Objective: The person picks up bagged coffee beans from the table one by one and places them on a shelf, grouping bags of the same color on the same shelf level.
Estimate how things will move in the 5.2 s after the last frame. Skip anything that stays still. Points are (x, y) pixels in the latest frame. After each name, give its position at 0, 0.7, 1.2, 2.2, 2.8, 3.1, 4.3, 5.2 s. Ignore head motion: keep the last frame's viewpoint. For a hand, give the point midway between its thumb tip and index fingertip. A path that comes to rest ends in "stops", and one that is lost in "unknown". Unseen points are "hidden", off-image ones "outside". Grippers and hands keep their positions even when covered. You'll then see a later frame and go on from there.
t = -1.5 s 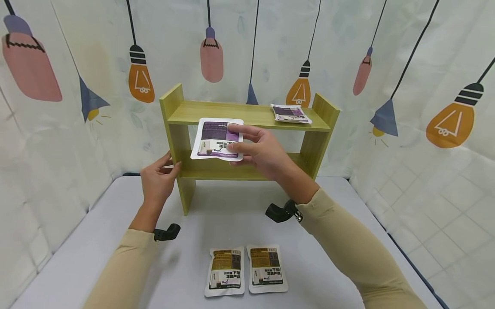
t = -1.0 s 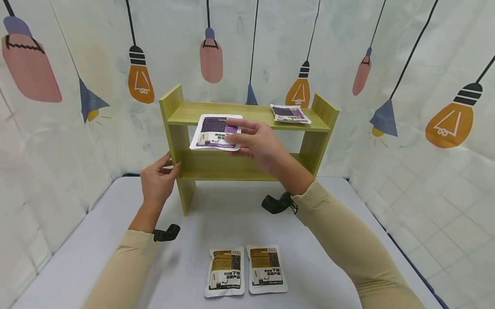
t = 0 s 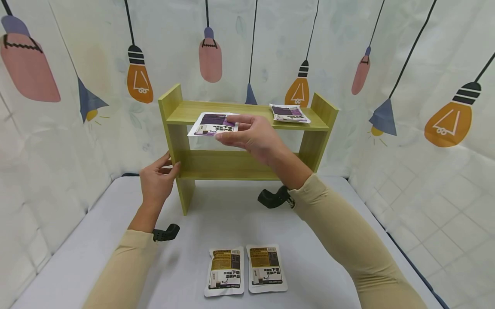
purple and white coffee bag: (214, 124) (213, 120) (213, 117) (214, 113) stops
right hand: (213, 126) (210, 123) (211, 120) (213, 117) (212, 117) (210, 118) (219, 131) (235, 169)

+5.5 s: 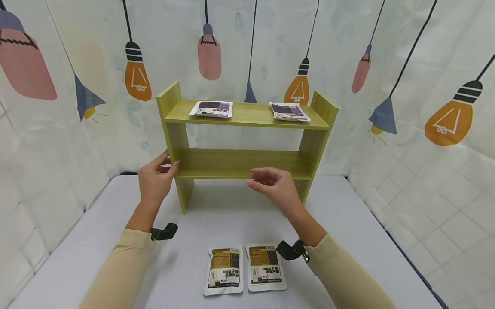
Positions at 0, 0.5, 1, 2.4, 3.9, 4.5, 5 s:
right hand: (241, 180) (251, 199) (257, 215) (262, 258) (257, 267) stops

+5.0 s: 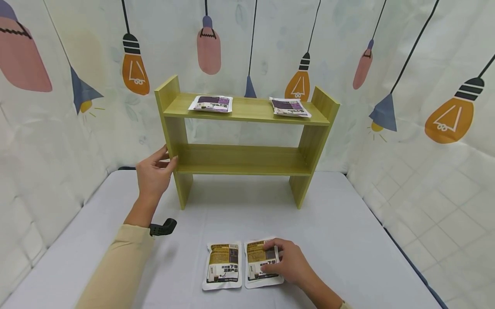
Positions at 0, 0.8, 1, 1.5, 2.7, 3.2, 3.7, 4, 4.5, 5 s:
brown and white coffee bag: (263, 262) (262, 258) (263, 255) (264, 243) (269, 220) (272, 209) (275, 200) (276, 195) (278, 187) (279, 182)
right hand: (253, 264) (253, 260) (254, 257) (257, 244) (264, 221) (267, 210) (270, 200) (271, 194) (274, 187) (274, 183)

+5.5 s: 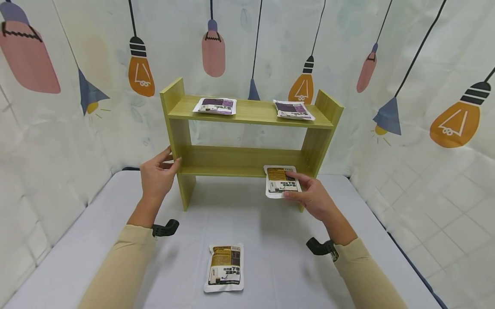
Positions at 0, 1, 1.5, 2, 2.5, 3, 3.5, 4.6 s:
brown and white coffee bag: (282, 181) (282, 175) (282, 171) (281, 168) (281, 165) (281, 164) stops
right hand: (278, 184) (277, 181) (277, 178) (278, 175) stops

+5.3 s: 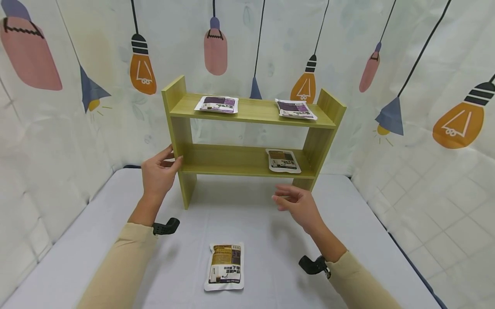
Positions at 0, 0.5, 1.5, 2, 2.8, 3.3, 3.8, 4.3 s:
right hand: (267, 194) (257, 213) (240, 247) (235, 256) (223, 261) (217, 263) (212, 265) (212, 264)

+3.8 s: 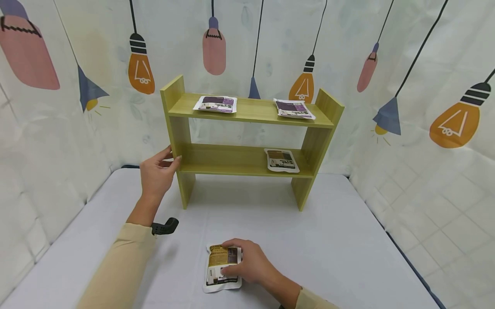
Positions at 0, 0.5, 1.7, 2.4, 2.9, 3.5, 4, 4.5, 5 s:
brown and white coffee bag: (223, 267) (222, 266) (222, 266) (223, 266) (223, 264) (218, 254) (217, 241) (216, 229) (216, 216)
right hand: (211, 264) (210, 264) (211, 264) (211, 264) (212, 261) (209, 250) (209, 237) (210, 225) (211, 213)

